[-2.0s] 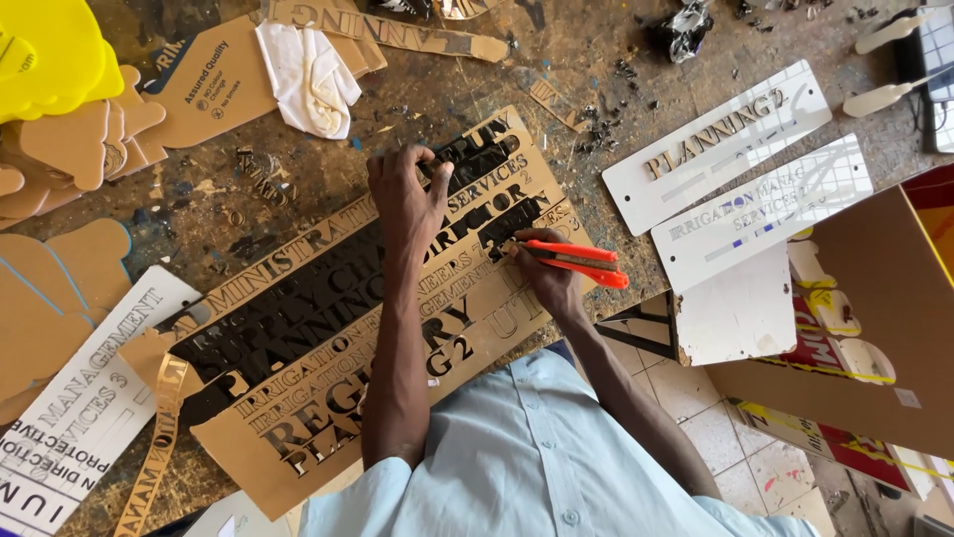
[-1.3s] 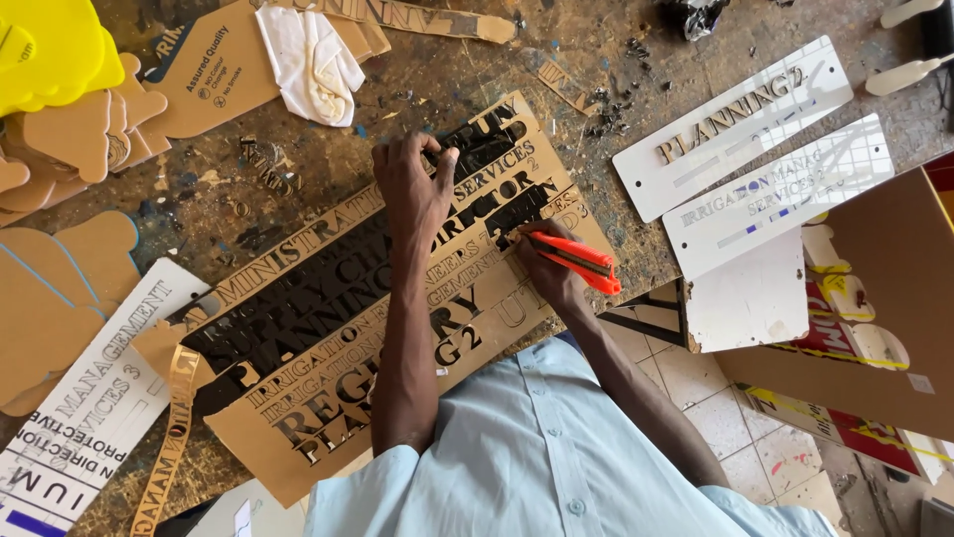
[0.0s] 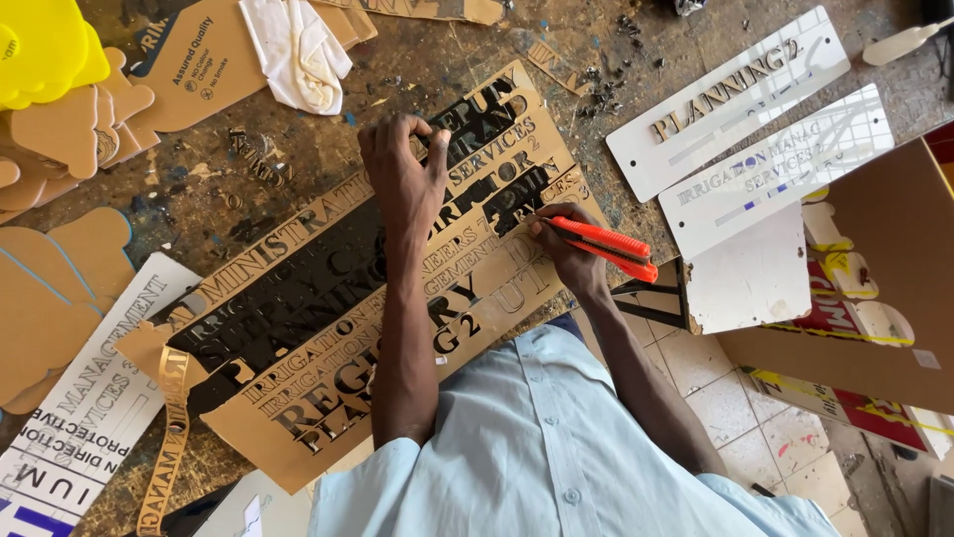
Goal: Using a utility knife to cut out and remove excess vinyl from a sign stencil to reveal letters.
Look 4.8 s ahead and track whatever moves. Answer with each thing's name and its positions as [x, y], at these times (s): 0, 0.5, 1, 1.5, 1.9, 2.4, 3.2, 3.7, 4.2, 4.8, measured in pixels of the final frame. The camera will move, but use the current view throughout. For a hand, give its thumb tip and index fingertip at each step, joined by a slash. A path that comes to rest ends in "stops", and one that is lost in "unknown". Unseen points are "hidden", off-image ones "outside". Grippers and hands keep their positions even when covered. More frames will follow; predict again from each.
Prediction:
orange utility knife: [601, 245] [594, 258] [610, 253] [612, 227] [608, 226] [603, 235] [607, 222] [613, 221] [629, 208] [621, 220]
left hand: [441, 132]/[426, 134] [425, 147]/[413, 149] [455, 133]/[437, 130] [463, 126]/[446, 120] [463, 124]/[446, 116] [466, 123]/[447, 122] [457, 119]/[446, 124] stops
right hand: [531, 221]/[536, 211] [528, 226]/[532, 222] [554, 219]/[555, 214] [542, 208]/[546, 198] [541, 207]/[542, 199] [540, 210]/[541, 204] [536, 214]/[537, 204] [540, 206]/[542, 197] [559, 201]/[562, 192] [554, 202]/[559, 195]

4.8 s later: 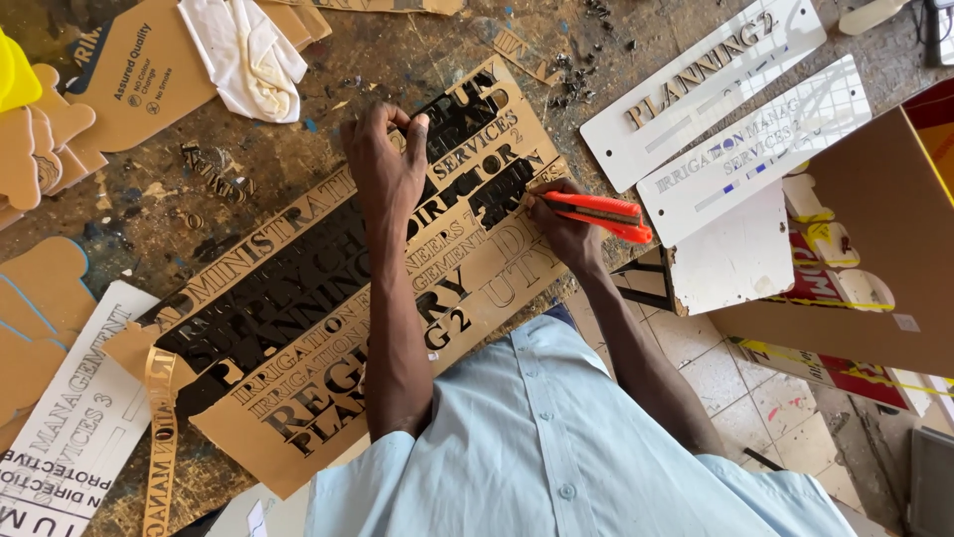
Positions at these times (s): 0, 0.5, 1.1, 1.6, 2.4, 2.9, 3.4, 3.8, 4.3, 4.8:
orange utility knife: [596, 213] [585, 231] [585, 230] [571, 236] [608, 219] [609, 199] [605, 204] [614, 195] [601, 196] [599, 218]

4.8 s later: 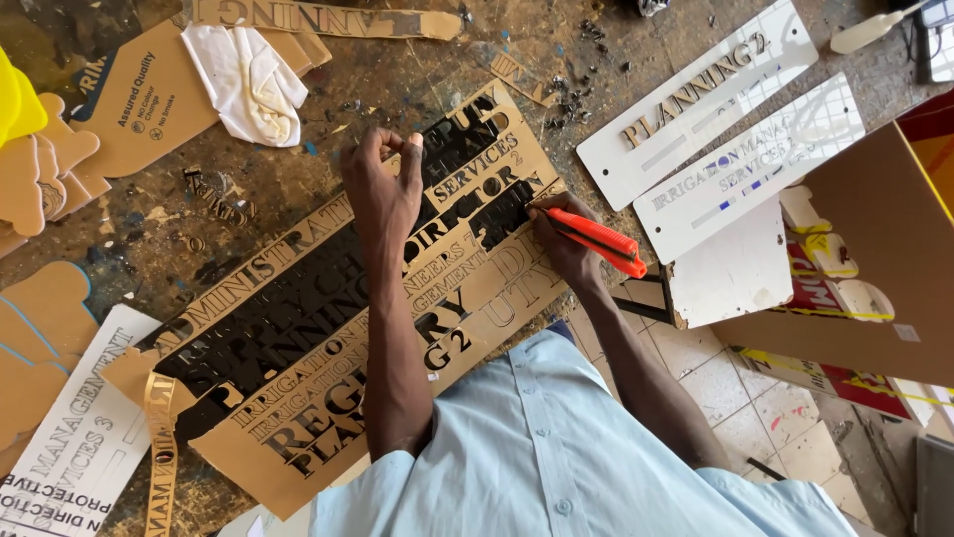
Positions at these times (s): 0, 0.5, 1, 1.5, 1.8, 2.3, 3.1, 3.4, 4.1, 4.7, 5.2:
orange utility knife: [596, 239] [601, 237] [601, 236] [592, 245] [603, 234] [604, 229] [600, 226] [629, 223] [609, 220] [614, 225] [625, 224]
right hand: [530, 208]/[533, 203] [530, 211]/[533, 206] [530, 214]/[533, 211] [531, 213]/[534, 214] [533, 211]/[536, 208] [531, 212]/[534, 209] [531, 211]/[534, 210] [556, 204]/[560, 197] [537, 207]/[545, 204] [547, 201]/[553, 196] [548, 204]/[556, 199]

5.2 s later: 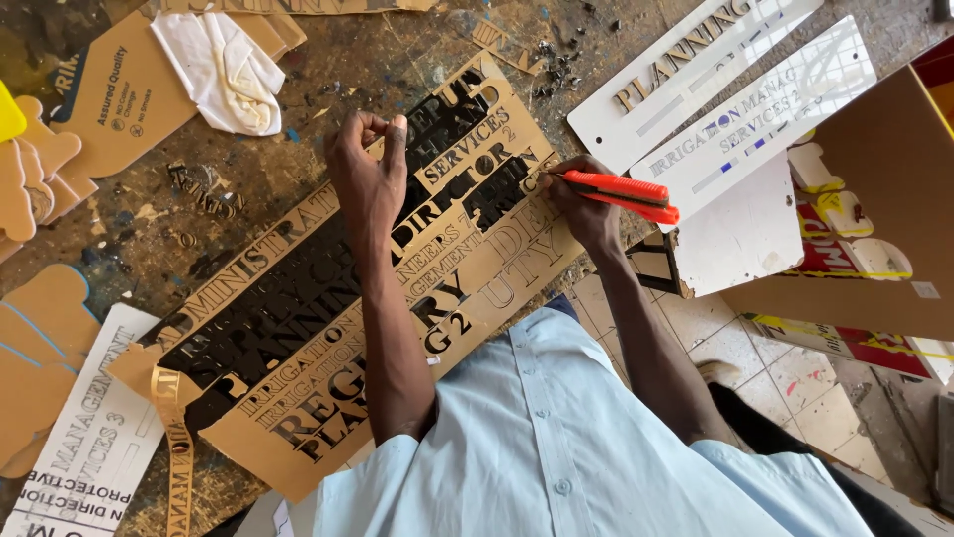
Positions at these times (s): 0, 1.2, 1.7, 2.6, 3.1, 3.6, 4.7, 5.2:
orange utility knife: [619, 192] [621, 195] [610, 188] [609, 156] [603, 145] [585, 148] [635, 138] [613, 134]
right hand: [539, 177]/[546, 171] [539, 193]/[543, 185] [538, 200]/[535, 195] [543, 203]/[539, 192] [547, 198]/[542, 188] [539, 200]/[535, 192] [552, 170]/[554, 158] [546, 175]/[551, 158]

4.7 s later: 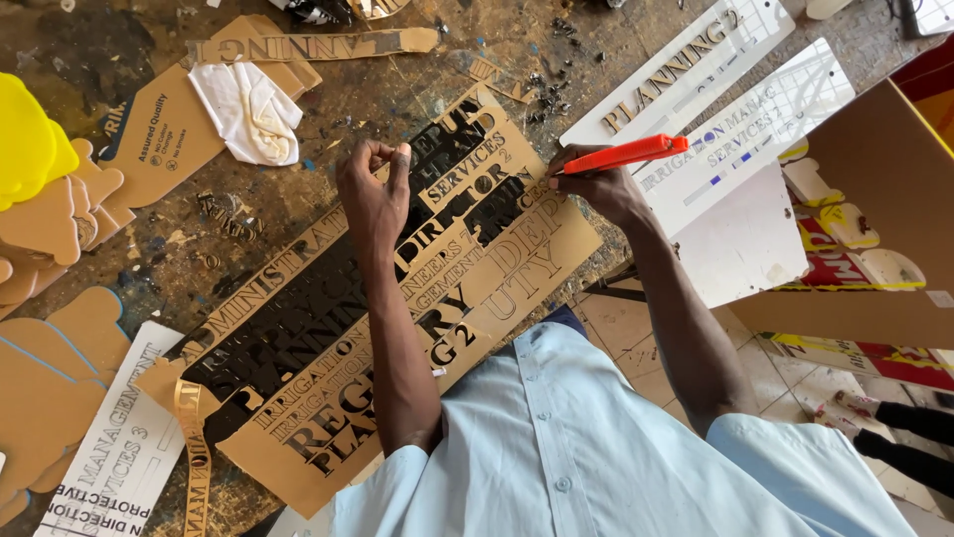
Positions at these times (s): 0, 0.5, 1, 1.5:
orange utility knife: [622, 155] [602, 153] [594, 154] [598, 143]

